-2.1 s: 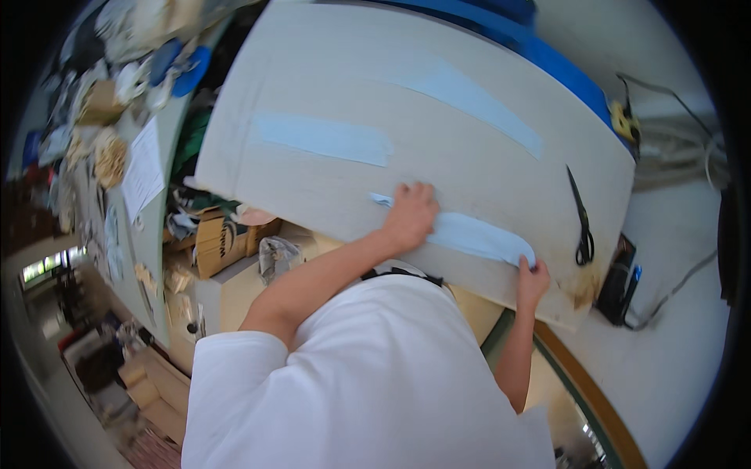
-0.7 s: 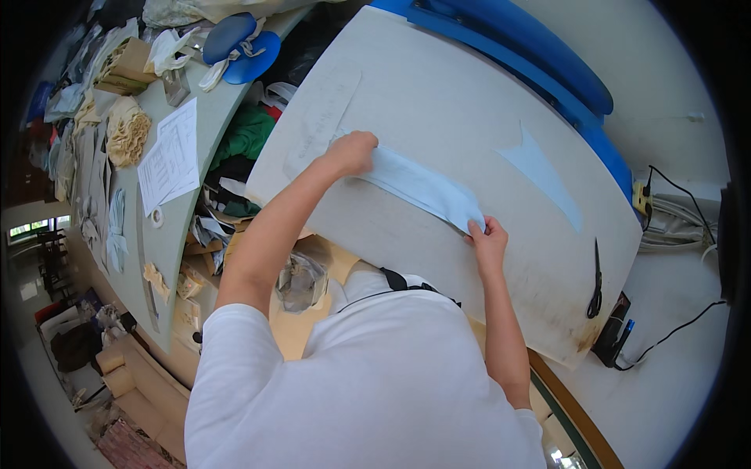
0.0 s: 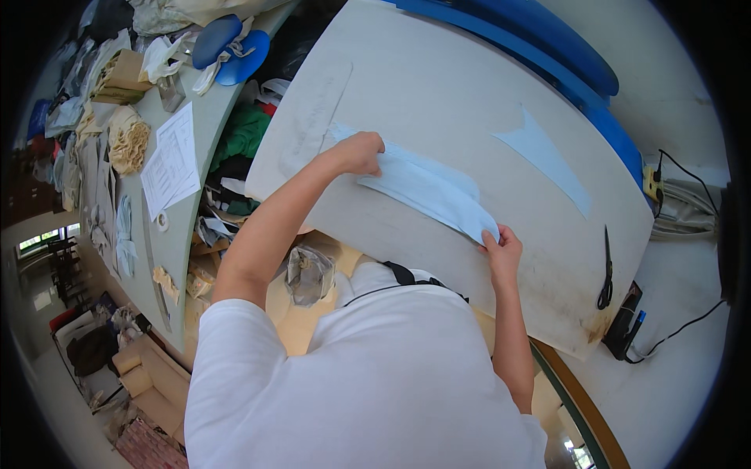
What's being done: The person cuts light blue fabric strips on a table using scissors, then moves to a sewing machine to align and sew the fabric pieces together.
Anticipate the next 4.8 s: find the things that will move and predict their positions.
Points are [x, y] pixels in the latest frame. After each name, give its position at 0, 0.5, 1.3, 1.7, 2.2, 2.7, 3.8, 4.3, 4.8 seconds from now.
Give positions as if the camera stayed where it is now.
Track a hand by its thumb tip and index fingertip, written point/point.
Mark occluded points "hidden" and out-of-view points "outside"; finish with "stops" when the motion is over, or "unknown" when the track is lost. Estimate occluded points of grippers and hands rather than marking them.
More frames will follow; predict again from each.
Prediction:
light blue fabric strip stack with notched end: [427, 193] [425, 207] [422, 216] [420, 201] [421, 191] [431, 182] hidden hidden hidden
left hand: [375, 175]/[377, 153] [372, 200]/[371, 178] [362, 191]/[361, 179] [328, 247]/[324, 243] [387, 341]/[387, 340] [369, 371]/[370, 370] [266, 407]/[269, 407] [203, 375]/[206, 376] [137, 294]/[139, 293]
right hand: [485, 232]/[486, 227] [487, 237]/[488, 234] [492, 250]/[494, 248] [496, 228]/[501, 239] [492, 212]/[497, 226] [481, 247]/[484, 253] [214, 362]/[218, 360] [175, 341]/[179, 341] [139, 291]/[143, 296]

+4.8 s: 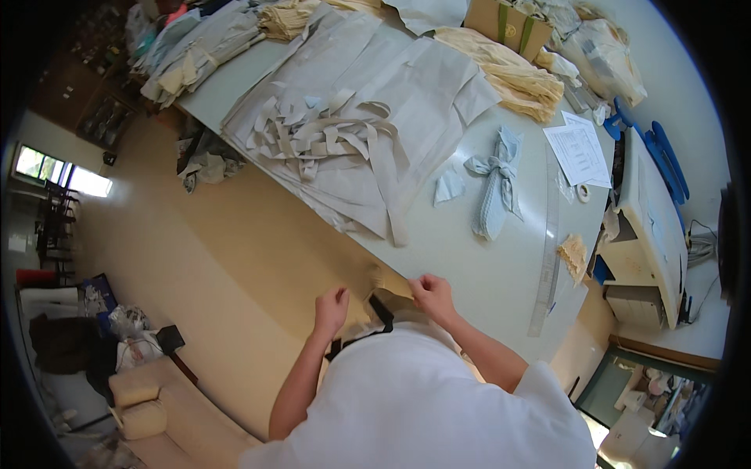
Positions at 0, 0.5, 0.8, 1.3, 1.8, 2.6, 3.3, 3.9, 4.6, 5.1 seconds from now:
left hand: [345, 293]/[344, 291] [366, 99]/[365, 98] [388, 86]/[386, 83] [387, 84]/[392, 80] [386, 85]/[389, 80] [355, 67]/[355, 65] [362, 73]/[363, 69] [423, 331]/[431, 330] [488, 399]/[487, 397] [527, 409]/[526, 407]
right hand: [413, 280]/[416, 291] [421, 234]/[418, 242] [394, 268]/[389, 275] [366, 297]/[362, 305] [363, 305]/[357, 312] [358, 301]/[353, 307] [347, 312]/[343, 315] [363, 391]/[365, 388] [402, 434]/[401, 431] [456, 460]/[452, 459]

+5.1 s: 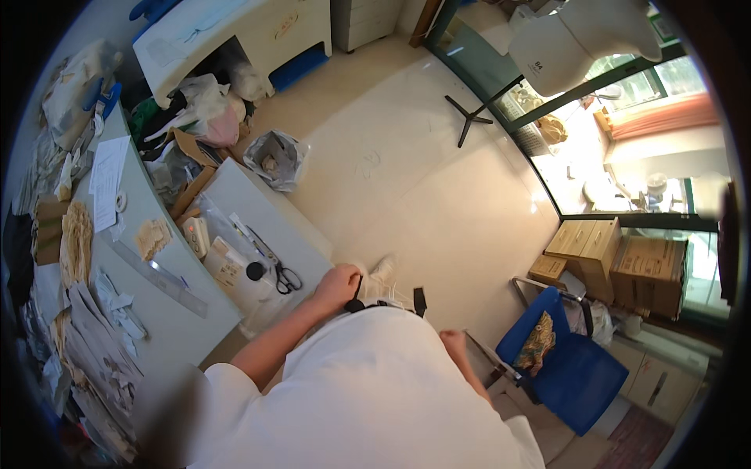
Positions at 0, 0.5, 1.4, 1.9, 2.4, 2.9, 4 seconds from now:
light blue fabric strip stack with notched end: [202, 28] [202, 28] [202, 28] [202, 28] [231, 17] [226, 12] [209, 13]
left hand: [356, 278]/[356, 275] [374, 170]/[373, 171] [318, 35]/[316, 38] [213, 52]/[213, 58] [208, 52]/[204, 60] [230, 34]/[245, 37] [180, 38]/[172, 44]
right hand: [442, 334]/[442, 334] [471, 207]/[469, 206] [393, 30]/[397, 33] [287, 6]/[286, 9] outside outside/[268, 2] outside/[245, 1]

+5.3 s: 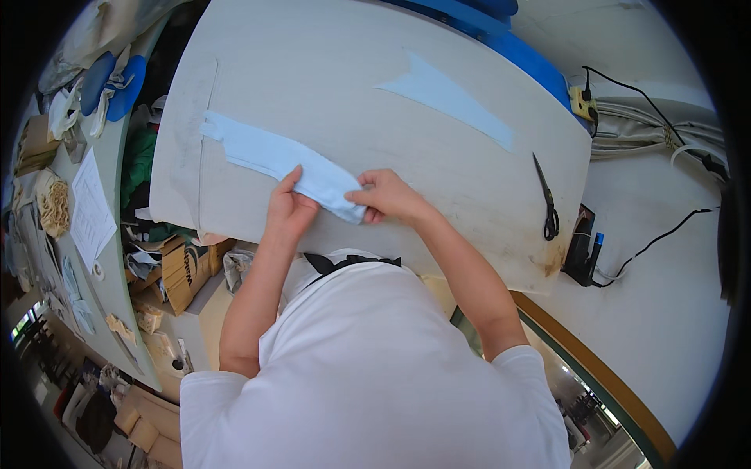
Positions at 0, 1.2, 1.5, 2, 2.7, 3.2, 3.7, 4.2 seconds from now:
light blue fabric strip stack with notched end: [287, 162] [292, 210] [285, 217] [385, 231] [502, 268] [436, 275] [400, 392] outside
light blue tapered fabric piece: [446, 96] [399, 161] [311, 210] [385, 226] hidden hidden hidden hidden
left hand: [297, 167]/[308, 161] [307, 241]/[290, 218] [303, 239]/[306, 221] [349, 221]/[363, 214] [479, 255]/[475, 241] [421, 265]/[412, 245] [388, 381]/[377, 366] outside
right hand: [353, 188]/[358, 186] [399, 172]/[392, 159] [320, 222]/[311, 212] [371, 251]/[375, 251] [567, 263]/[587, 263] [582, 26]/[596, 22] outside [321, 389]/[323, 382]

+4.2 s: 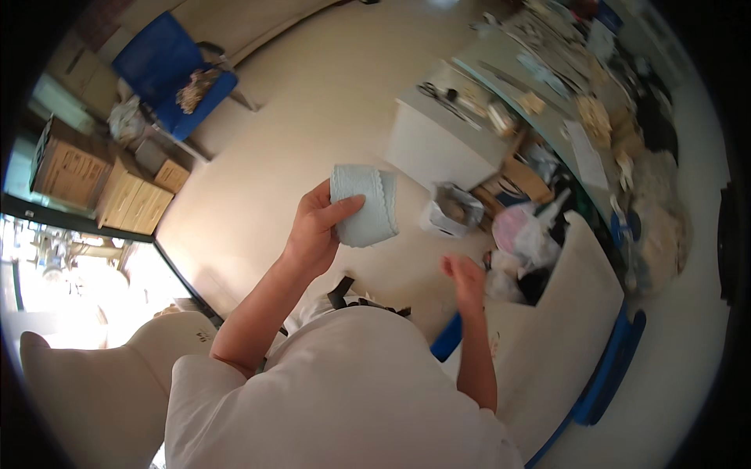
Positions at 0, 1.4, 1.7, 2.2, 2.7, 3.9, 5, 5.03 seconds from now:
light blue fabric strip stack with notched end: [363, 205] [87, 291] [95, 327] [104, 354] [108, 395] outside stops
folding chair with woven brown seat: hidden [122, 392] [122, 392] [119, 400] [126, 395] [131, 420] hidden hidden
left hand: [358, 198]/[366, 183] [93, 296]/[95, 298] [102, 323]/[107, 329] [111, 350]/[119, 358] [117, 396]/[126, 405] [158, 419]/[158, 423] [184, 361]/[184, 360] [185, 362]/[185, 360]
right hand: [460, 259]/[449, 260] [95, 271]/[103, 276] [104, 308]/[108, 306] [108, 373]/[111, 382] [107, 365]/[109, 368] [167, 454]/[170, 461] outside outside

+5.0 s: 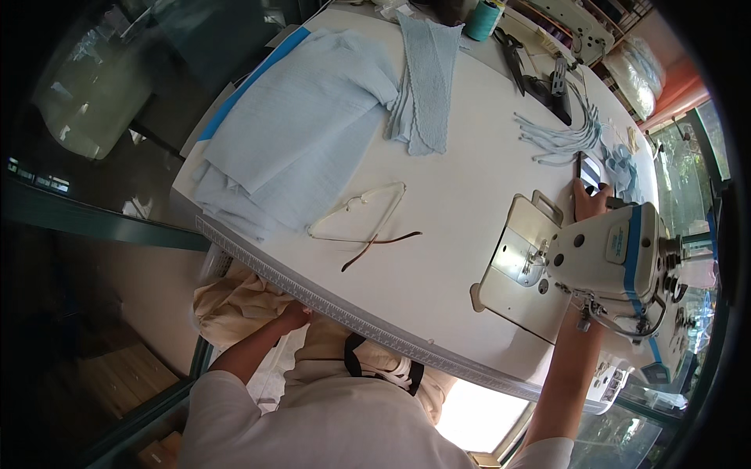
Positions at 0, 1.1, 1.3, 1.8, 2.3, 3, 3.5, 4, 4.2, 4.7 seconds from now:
thin-framed eyeglasses: [363, 220] [383, 292] [405, 331] [434, 363] outside hidden hidden hidden hidden hidden
black smartphone: [589, 174] hidden hidden hidden hidden hidden hidden [620, 255] stops
large folded light blue fabric panels: [303, 127] [303, 127] [303, 127] [303, 127] [303, 127] [303, 127] [303, 127] [303, 127] [292, 121] [273, 98]
left hand: [305, 316]/[304, 317] [389, 228]/[403, 225] [394, 263]/[406, 262] [408, 353]/[404, 351] outside unknown
right hand: [580, 190]/[596, 197] [419, 344]/[436, 311] [425, 352]/[429, 328] [461, 388]/[463, 385] outside unknown

